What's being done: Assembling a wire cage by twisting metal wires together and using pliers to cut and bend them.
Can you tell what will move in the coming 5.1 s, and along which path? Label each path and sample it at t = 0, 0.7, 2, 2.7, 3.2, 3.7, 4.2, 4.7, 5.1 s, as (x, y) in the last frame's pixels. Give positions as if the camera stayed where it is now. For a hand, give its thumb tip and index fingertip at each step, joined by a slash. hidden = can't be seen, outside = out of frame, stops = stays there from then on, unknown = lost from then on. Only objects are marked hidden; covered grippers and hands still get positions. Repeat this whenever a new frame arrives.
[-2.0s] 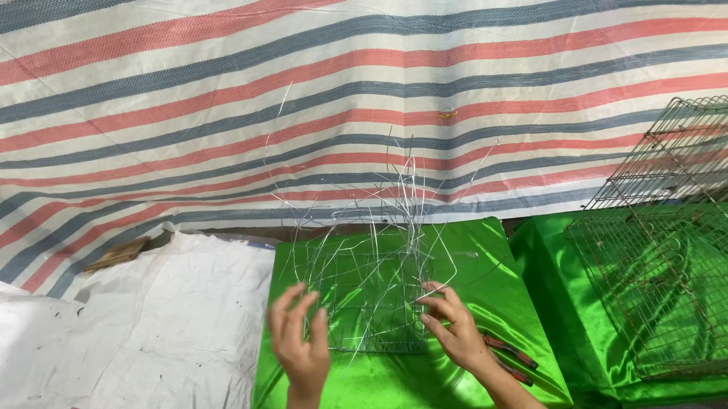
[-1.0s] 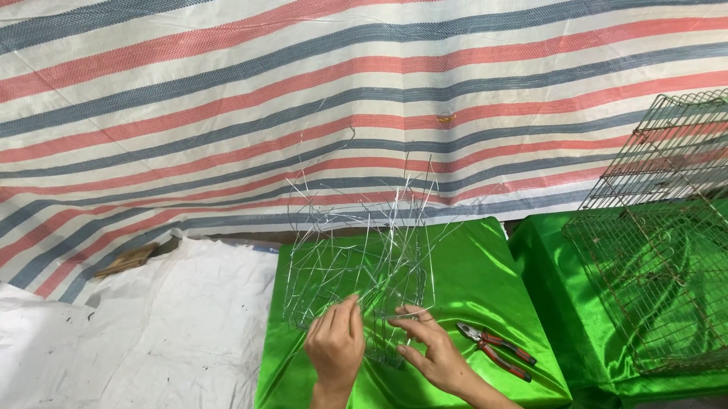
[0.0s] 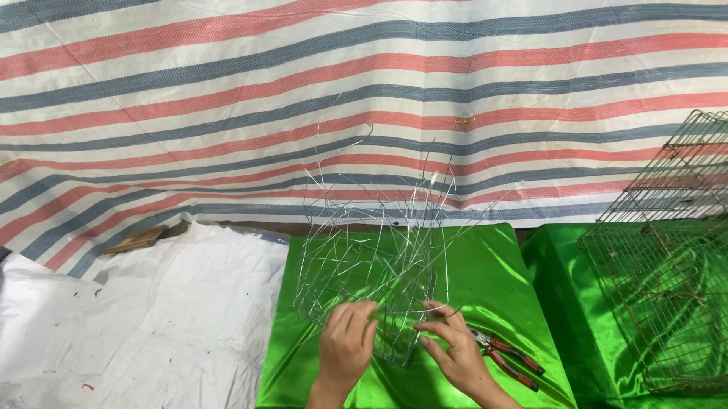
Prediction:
unfinished silver wire cage: (370, 278) (368, 276) (362, 273) (366, 280) (366, 280) (365, 278) (368, 279) (355, 288) (353, 291)
left hand: (375, 321)/(374, 305) (379, 323)/(376, 313) (357, 311)/(355, 305) (359, 375)/(358, 364) (363, 346)/(363, 336) (372, 342)/(375, 331) (433, 341)/(423, 317) (346, 346)/(347, 329) (342, 360)/(344, 341)
right hand: (421, 339)/(415, 329) (437, 316)/(431, 311) (414, 341)/(406, 335) (421, 364)/(415, 355) (397, 379)/(390, 366) (399, 367)/(392, 355) (420, 357)/(415, 345) (416, 354)/(407, 347) (427, 331)/(418, 320)

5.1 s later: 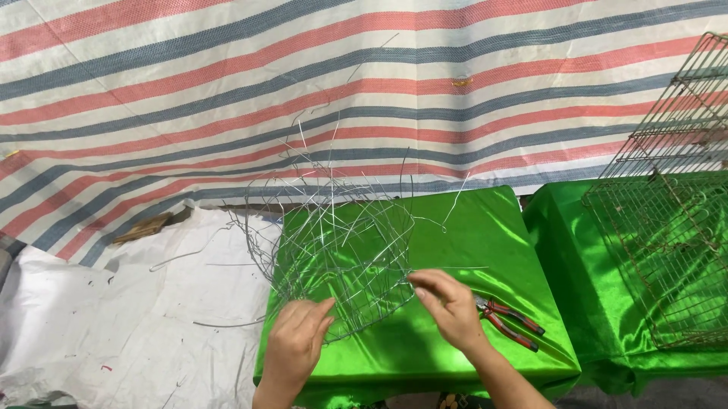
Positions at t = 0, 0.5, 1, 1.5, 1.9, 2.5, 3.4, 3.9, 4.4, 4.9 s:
unfinished silver wire cage: (344, 256) (341, 252) (339, 249) (341, 247) (348, 248) (372, 257) (379, 258) (373, 252) stops
left hand: (331, 321)/(332, 302) (318, 323)/(335, 304) (318, 330)/(306, 316) (313, 311)/(313, 306) (309, 308)/(312, 305) (311, 302)/(314, 296) (321, 300)/(319, 291) (316, 317)/(311, 298) (323, 310)/(317, 292) (312, 306)/(302, 277)
right hand: (418, 290)/(409, 279) (411, 255)/(415, 252) (350, 325)/(361, 306) (358, 313)/(356, 294) (407, 279)/(417, 248) (430, 292)/(433, 287) (419, 358)/(424, 341) (368, 334)/(368, 327) (342, 311)/(341, 300) (333, 303)/(332, 299)

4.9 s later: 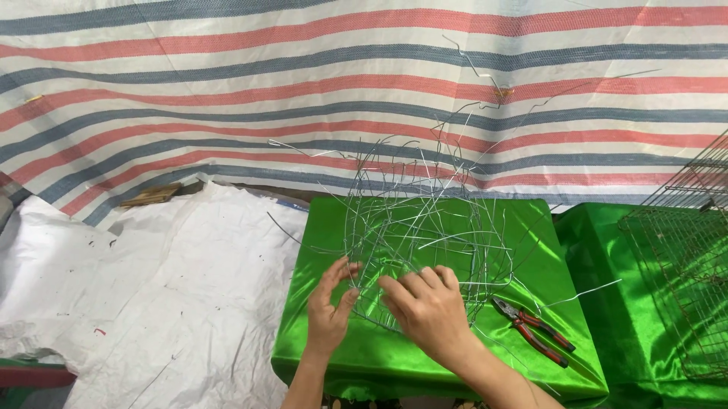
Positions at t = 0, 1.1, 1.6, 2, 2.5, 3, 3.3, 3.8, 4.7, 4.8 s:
left hand: (357, 289)/(347, 258) (410, 305)/(410, 289) (383, 318)/(392, 314) (392, 295)/(391, 298) (398, 346)/(407, 344) (397, 316)/(395, 302) (388, 306)/(365, 285) (371, 281)/(364, 269) (375, 288)/(368, 271) (366, 279)/(357, 259)
right hand: (383, 288)/(384, 283) (432, 281)/(429, 276) (442, 279)/(441, 278) (447, 267)/(453, 268) (450, 256)/(451, 254) (429, 287)/(431, 273) (417, 298)/(413, 285) (404, 334)/(406, 305) (406, 279)/(414, 293) (400, 289)/(405, 290)

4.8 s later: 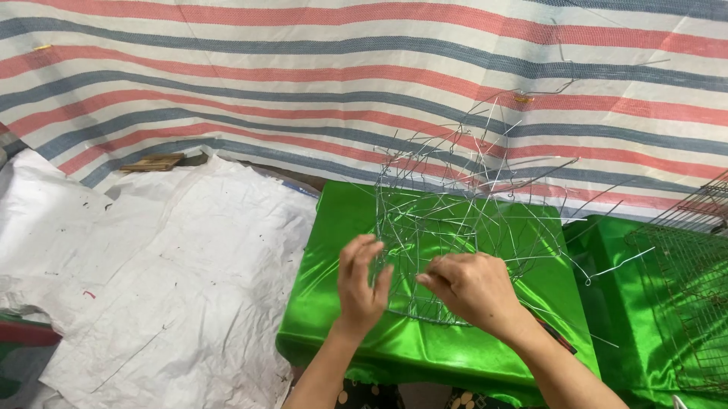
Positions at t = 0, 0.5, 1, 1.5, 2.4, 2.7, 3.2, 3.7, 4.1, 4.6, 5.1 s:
unfinished silver wire cage: (438, 235) (439, 234) (435, 232) (436, 233) (431, 235) (446, 232) (452, 229) (445, 230) (452, 227) (452, 227) (457, 224)
left hand: (390, 262)/(382, 242) (384, 258)/(385, 251) (376, 263)/(379, 249) (385, 255)/(387, 250) (415, 301)/(420, 261) (417, 283)/(417, 268) (416, 282)/(416, 269) (413, 289)/(411, 280) (424, 288)/(421, 275) (414, 280)/(424, 274) (415, 280)/(410, 266)
right hand: (424, 276)/(428, 277) (425, 281)/(416, 274) (409, 270)/(403, 264) (411, 282)/(409, 266) (424, 286)/(429, 268) (464, 342)/(465, 325) (551, 285)/(555, 264) (568, 311)/(563, 303) (508, 296)/(508, 278) (452, 283)/(457, 276) (454, 271)/(458, 272)

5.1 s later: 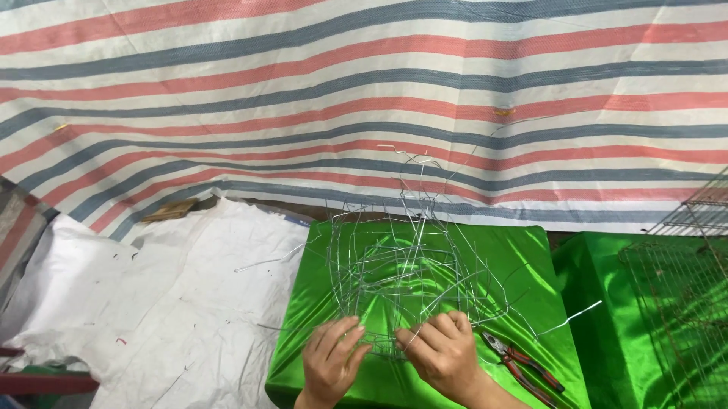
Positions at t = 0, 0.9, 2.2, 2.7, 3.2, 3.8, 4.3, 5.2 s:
unfinished silver wire cage: (404, 282) (395, 280) (394, 280) (394, 280) (389, 280) stops
left hand: (370, 341)/(361, 329) (360, 331)/(356, 323) (388, 328)/(384, 327) (390, 329)/(387, 334) (379, 337)/(373, 317) (387, 322)/(378, 324) (388, 326)/(380, 315) (390, 336)/(349, 262)
right hand: (397, 336)/(401, 336) (359, 336)/(364, 328) (375, 353)/(379, 333) (369, 341)/(378, 338) (377, 327)/(383, 326) (380, 317)/(383, 321) (377, 335)/(379, 334) (381, 324)/(389, 324)

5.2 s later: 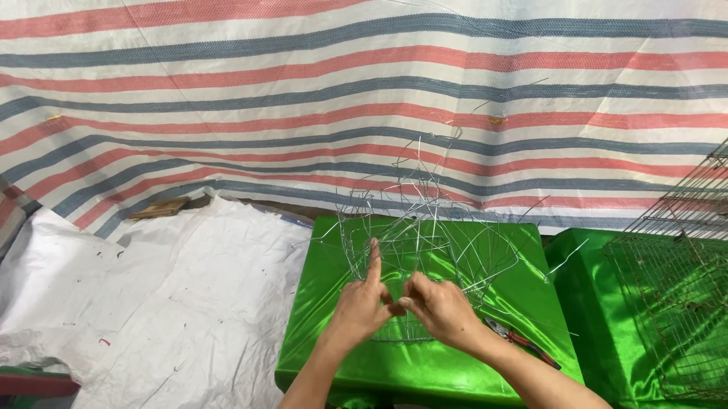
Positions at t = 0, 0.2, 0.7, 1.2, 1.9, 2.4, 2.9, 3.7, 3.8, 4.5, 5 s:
unfinished silver wire cage: (407, 259) (408, 258) (406, 258) (412, 258) (420, 268) (399, 276) (392, 279) (405, 273) (406, 275) (406, 270) (408, 269)
left hand: (410, 311)/(371, 242) (405, 309)/(369, 239) (408, 310)/(390, 250) (409, 306)/(405, 264) (399, 289)/(411, 274) (363, 306)/(356, 279) (359, 304)/(352, 278) (356, 308)/(348, 293) (346, 309)/(332, 293) (377, 346)/(374, 331) (379, 345)/(375, 330)
right hand: (401, 300)/(409, 300) (403, 298)/(407, 295) (401, 282)/(409, 286) (438, 297)/(440, 301) (422, 296)/(414, 285) (408, 303)/(393, 295) (386, 310)/(374, 300) (395, 322)/(386, 301) (403, 322)/(391, 305) (427, 345)/(428, 317) (458, 348)/(456, 339)

